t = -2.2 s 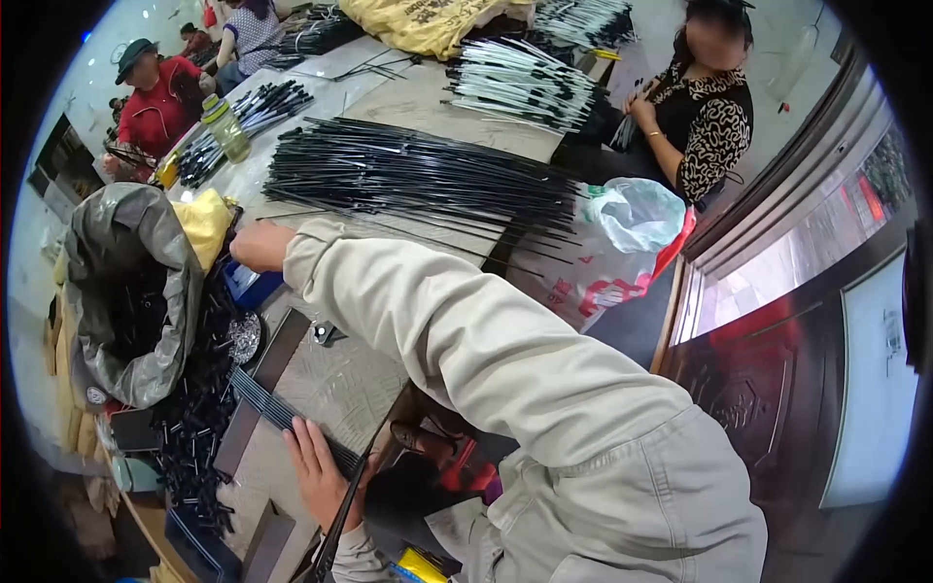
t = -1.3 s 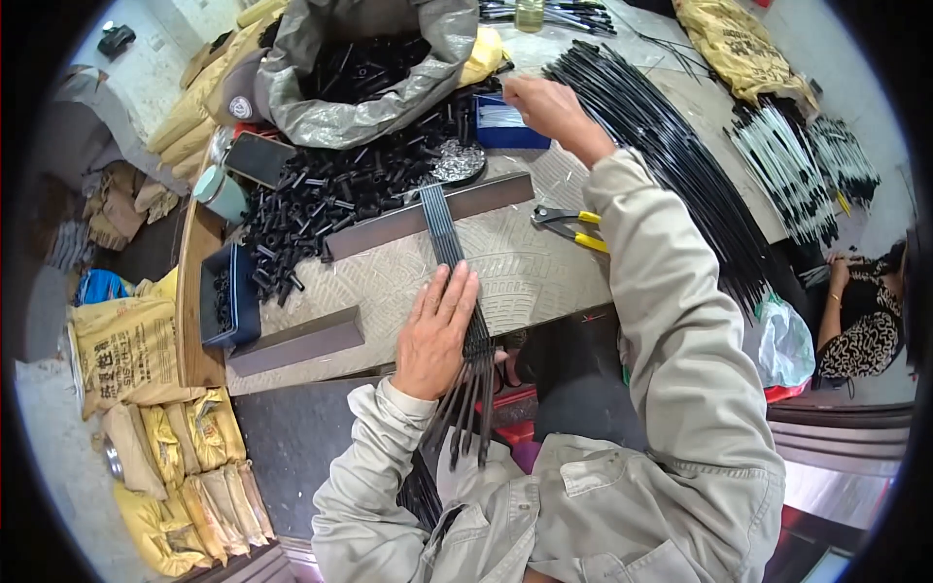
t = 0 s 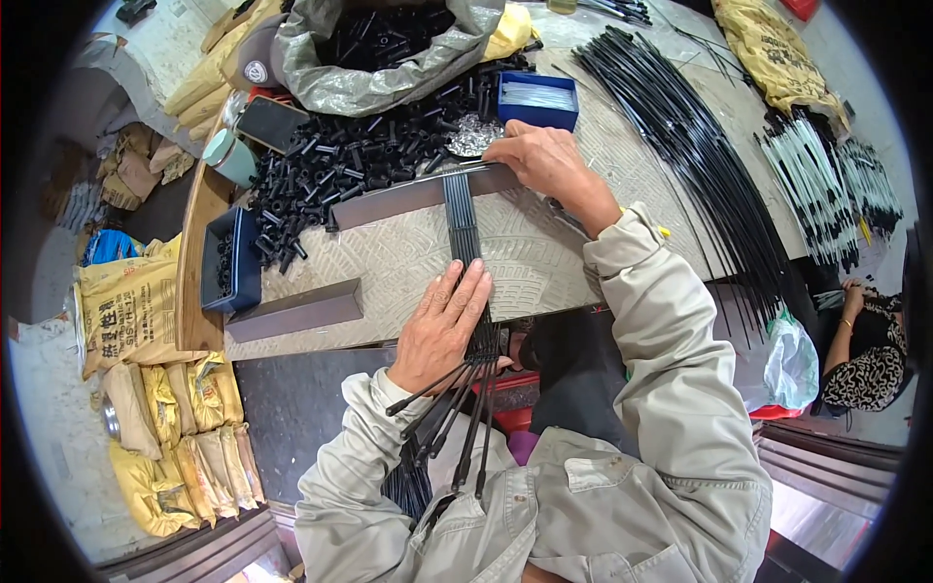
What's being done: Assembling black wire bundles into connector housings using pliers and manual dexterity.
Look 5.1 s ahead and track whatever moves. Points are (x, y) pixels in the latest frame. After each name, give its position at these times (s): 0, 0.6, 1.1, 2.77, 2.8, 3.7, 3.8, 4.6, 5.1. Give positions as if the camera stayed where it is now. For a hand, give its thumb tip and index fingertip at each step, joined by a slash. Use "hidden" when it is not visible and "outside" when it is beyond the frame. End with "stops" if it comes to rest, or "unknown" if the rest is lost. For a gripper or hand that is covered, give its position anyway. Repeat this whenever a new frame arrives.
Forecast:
bundle of black umbrella ribs: hidden (470, 307) hidden (460, 270) (453, 279) (477, 434) (477, 430) (465, 419) (460, 443)
thin silver wire: hidden hidden hidden hidden hidden (529, 414) (529, 416) (507, 415) (507, 450)
right hand: (503, 156)/(494, 155) (497, 162)/(488, 161) (492, 163)/(482, 165) (572, 115)/(559, 110) (575, 123)/(558, 117) (581, 408)/(553, 430) (598, 408)/(556, 439) (586, 398)/(526, 441) (586, 430)/(550, 463)

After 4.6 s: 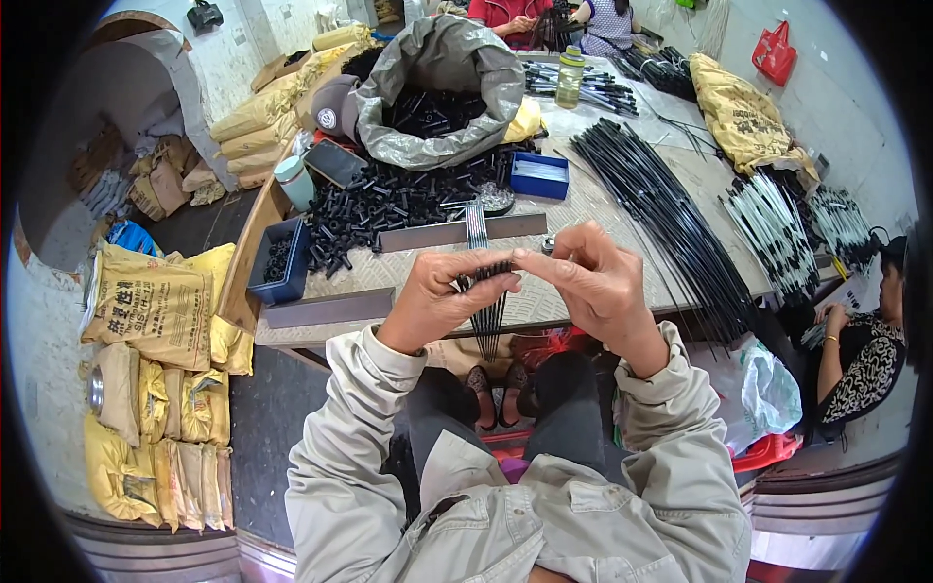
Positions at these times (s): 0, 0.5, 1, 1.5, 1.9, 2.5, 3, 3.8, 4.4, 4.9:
bundle of black umbrella ribs: (485, 291) (482, 303) (480, 296) (481, 276) (633, 463) (501, 372) (500, 384) (482, 382) (467, 345) (454, 401)
thin silver wire: hidden hidden hidden hidden hidden hidden hidden (472, 343) (471, 324) (456, 334)
thin silver wire: (512, 261) (512, 277) (491, 274) hidden hidden hidden hidden (478, 337) (471, 319) (452, 327)
left hand: (506, 283)/(518, 258) (512, 300)/(523, 271) (510, 313)/(510, 271) (512, 351)/(514, 290) (549, 400)/(542, 379) (497, 412)/(503, 384) (508, 431)/(507, 420) (495, 347)/(506, 350) (471, 331)/(480, 336) (463, 339)/(474, 349)
right hand: (554, 271)/(522, 253) (554, 277)/(534, 264) (535, 279)/(506, 259) (499, 311)/(488, 293) (770, 572)/(774, 552) (524, 466)/(514, 456) (504, 431)/(497, 422) (507, 339)/(482, 364) (419, 139)/(416, 124) (404, 206)/(398, 198)

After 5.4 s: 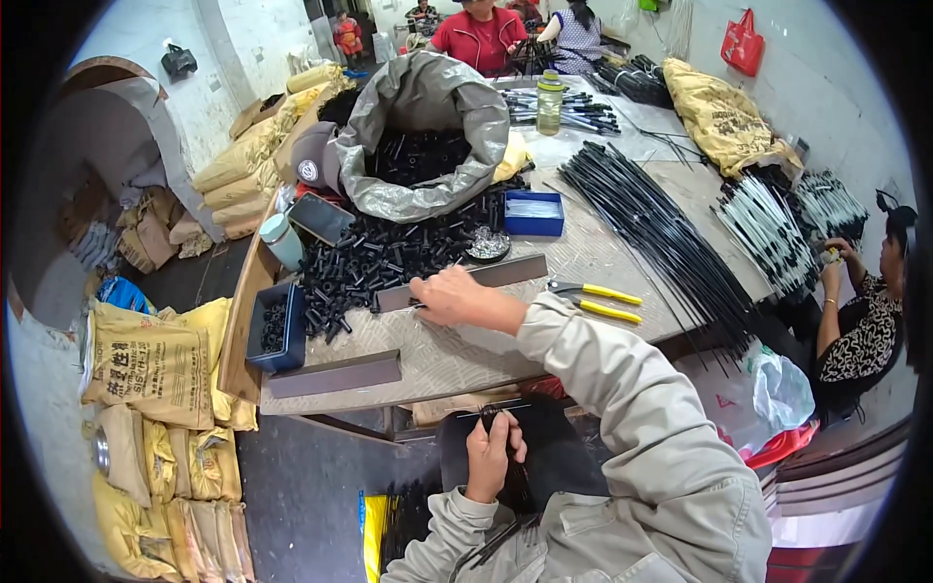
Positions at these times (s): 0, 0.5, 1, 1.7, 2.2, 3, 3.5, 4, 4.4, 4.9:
bundle of black umbrella ribs: (507, 488) (514, 497) (506, 510) (530, 497) (541, 493) (544, 492) (546, 492) (548, 489) (547, 492) (540, 494)
long black plastic sleeve: hidden hidden hidden (539, 369) (546, 356) (528, 370) (524, 371) (519, 371) (519, 377) (514, 384)
thin silver wire: (482, 405) (492, 410) (484, 422) (520, 409) (539, 408) (543, 414) (545, 418) (547, 417) (543, 414) (536, 415)
thin silver wire: (478, 398) (490, 403) (484, 415) (517, 401) (534, 401) (538, 408) (540, 412) (541, 411) (538, 407) (527, 410)
left hand: (500, 418)/(513, 426) (500, 415)/(513, 425) (494, 426)/(508, 434) (504, 411)/(518, 413) (521, 417)/(527, 419) unknown
right hand: (424, 311)/(429, 295) (440, 267)/(440, 261) (412, 288)/(424, 274) (519, 385)/(510, 376) (524, 375)/(514, 372) (509, 386)/(511, 388) (504, 386)/(514, 386) (498, 387)/(518, 386) (497, 394)/(520, 390) (493, 402)/(516, 400)

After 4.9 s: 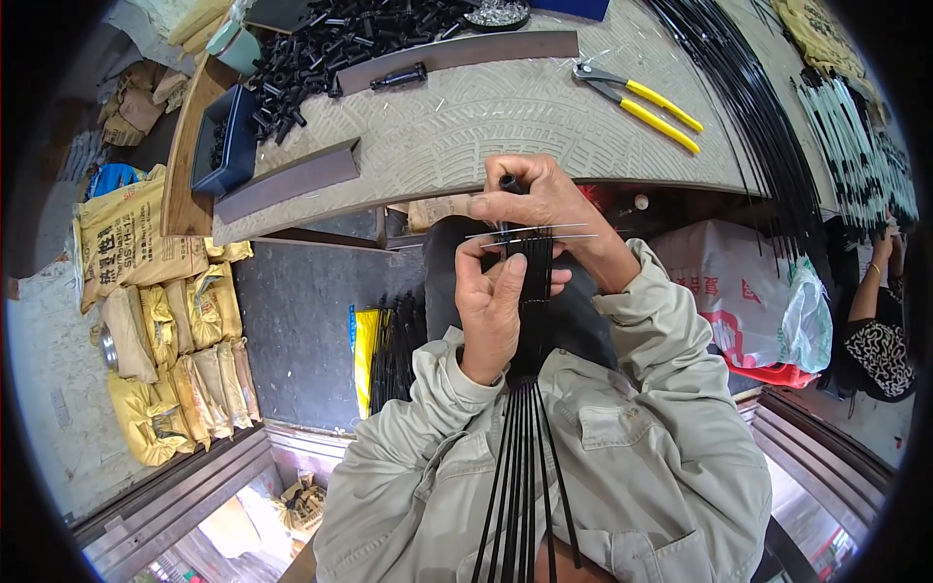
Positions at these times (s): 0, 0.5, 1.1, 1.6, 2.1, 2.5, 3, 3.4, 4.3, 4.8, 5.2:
bundle of black umbrella ribs: (525, 367) (523, 370) (522, 367) (517, 373) (555, 355) (605, 363) (598, 347) (538, 349) (506, 376) stops
long black plastic sleeve: (510, 185) (576, 258) (556, 254) (543, 266) (573, 252) (595, 264) (582, 239) (561, 227) (500, 196) (490, 201) (498, 199)
short black plastic connector: (507, 230) (489, 224) (489, 223) (467, 234) (513, 216) (530, 219) (523, 206) hidden hidden hidden hidden
thin silver wire: (539, 240) (524, 235) (522, 235) (508, 248) (544, 223) (557, 222) (554, 210) (508, 223) (534, 240) hidden hidden
thin silver wire: (528, 229) (515, 226) (517, 225) (500, 238) (540, 216) (557, 215) (552, 200) (503, 216) (530, 233) hidden hidden
left hand: (515, 255)/(504, 239) (506, 260)/(487, 238) (500, 258)/(477, 234) (477, 265)/(458, 245) (503, 241)/(499, 210) (526, 234)/(525, 218) (516, 220)/(524, 211) (477, 243)/(481, 219) (504, 256)/(506, 233) (499, 256)/(495, 229) (508, 256)/(500, 225)
right hand: (473, 210)/(512, 211) (572, 222)/(544, 207) (519, 257)/(516, 235) (495, 276)/(494, 267) (523, 249)/(534, 226) (579, 261)/(577, 250) (562, 240)/(545, 234) (603, 205)/(583, 210) (493, 214)/(473, 164) (486, 216)/(483, 171) (488, 217)/(478, 175)

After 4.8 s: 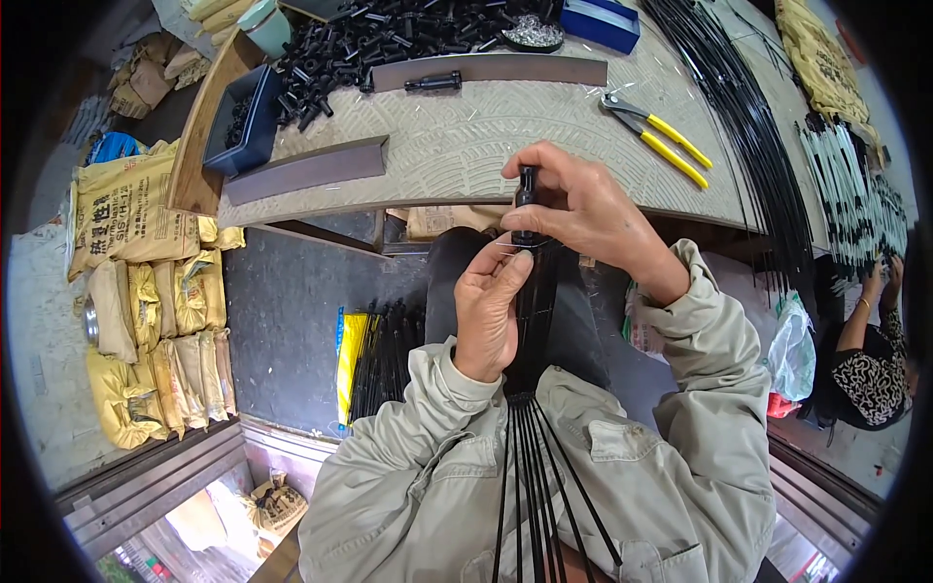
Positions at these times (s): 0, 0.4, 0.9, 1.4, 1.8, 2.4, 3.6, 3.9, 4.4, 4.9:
bundle of black umbrella ribs: (523, 382) (528, 377) (540, 368) (606, 349) (628, 352) (557, 367) (546, 382) (541, 347) (454, 307) (432, 319)
long black plastic sleeve: (525, 204) (534, 203) (533, 192) (600, 177) (563, 180) (488, 212) (479, 235) (533, 232) (439, 250) (394, 250)
thin silver wire: hidden hidden hidden hidden (595, 213) (541, 233) (573, 259) (584, 268) (500, 283) (459, 270)
thin silver wire: hidden hidden hidden hidden (594, 205) (538, 225) (569, 249) (581, 259) hidden hidden
left hand: (524, 259)/(520, 233) (534, 259)/(527, 228) (529, 250)/(519, 222) (568, 228)/(570, 209) (558, 229)/(578, 216) (502, 262)/(500, 241) (481, 283)/(503, 245) (431, 327)/(503, 241) (466, 287)/(444, 253) (420, 289)/(406, 260)
right hand: (519, 217)/(520, 174) (524, 218)/(516, 177) (522, 202)/(530, 154) (584, 195)/(589, 147) (598, 236)/(659, 160) (519, 259)/(552, 201) (514, 286)/(503, 294) (536, 302)/(529, 289) (485, 298)/(491, 283) (449, 300)/(454, 288)

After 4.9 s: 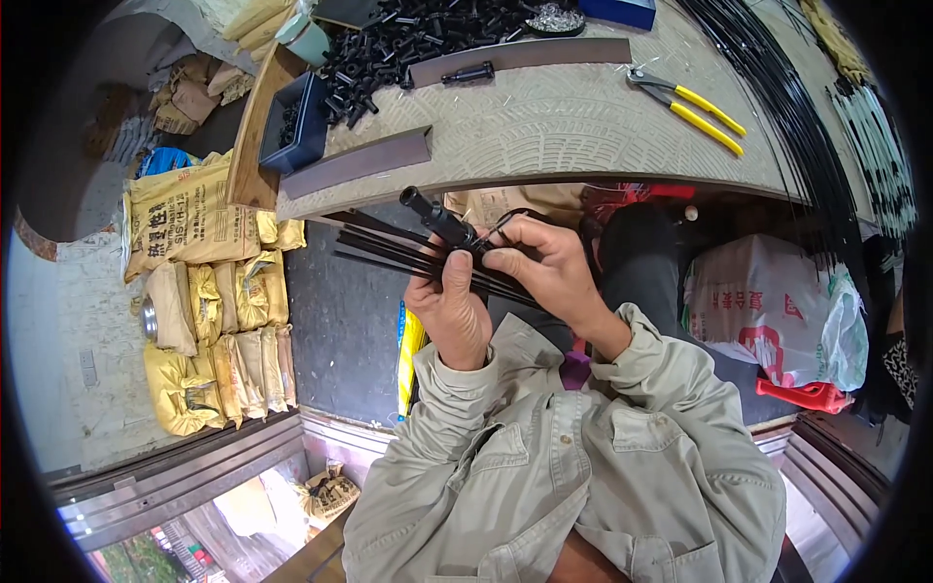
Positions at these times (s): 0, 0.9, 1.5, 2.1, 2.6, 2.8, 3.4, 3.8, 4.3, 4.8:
bundle of black umbrella ribs: (474, 277) (453, 269) (460, 266) (444, 280) (451, 300) (454, 295) (544, 234) (539, 276) (560, 293) (523, 286)
yellow-handled pliers: (687, 106) (687, 106) (687, 106) (687, 106) (687, 106) (687, 106) (670, 98) (693, 100) (665, 216) (637, 225)
long black plastic sleeve: (439, 219) (426, 224) (438, 229) (435, 251) (450, 274) (461, 271) (553, 217) (558, 259) (575, 277) (543, 269)
thin silver wire: (496, 233) (476, 246) (487, 247) (480, 265) (492, 284) (502, 278) (580, 225) (586, 264) (597, 267) (573, 273)
left hand: (461, 249)/(449, 226) (452, 248)/(447, 233) (455, 249)/(463, 227) (446, 273)/(465, 246) (463, 295)/(486, 265) (478, 299)/(496, 258) (583, 225)/(573, 209) (590, 260)/(579, 250) (598, 266)/(581, 257) (578, 263)/(562, 253)
right hand: (489, 261)/(494, 251) (481, 262)/(486, 244) (487, 259)/(494, 253) (483, 280)/(490, 266) (494, 293)/(512, 265) (501, 287)/(518, 258) (694, 114)/(702, 106) (694, 131)/(698, 138) (606, 265)/(615, 250) (621, 267)/(615, 242)

